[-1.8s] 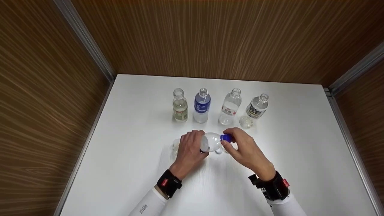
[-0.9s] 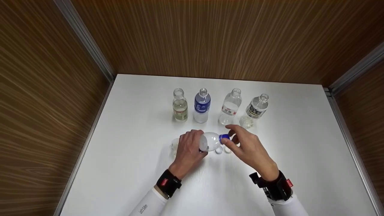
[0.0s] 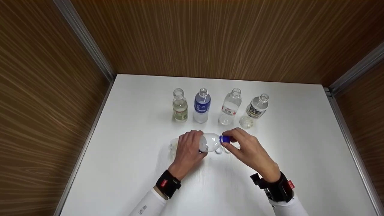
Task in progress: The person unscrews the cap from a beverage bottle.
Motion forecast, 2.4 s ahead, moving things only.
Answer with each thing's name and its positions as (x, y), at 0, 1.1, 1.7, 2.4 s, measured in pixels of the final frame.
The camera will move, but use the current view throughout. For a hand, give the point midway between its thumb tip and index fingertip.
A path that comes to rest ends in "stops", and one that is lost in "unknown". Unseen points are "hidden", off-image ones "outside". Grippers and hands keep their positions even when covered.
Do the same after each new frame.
clear plastic bottle with dark blue label and blue neck ring: (197, 143) (192, 140) (191, 140) (189, 139)
blue bottle cap: (226, 139) (225, 139) (210, 148) (208, 149)
left hand: (208, 142) (200, 137) stops
right hand: (226, 140) (226, 139) (213, 147) (211, 148)

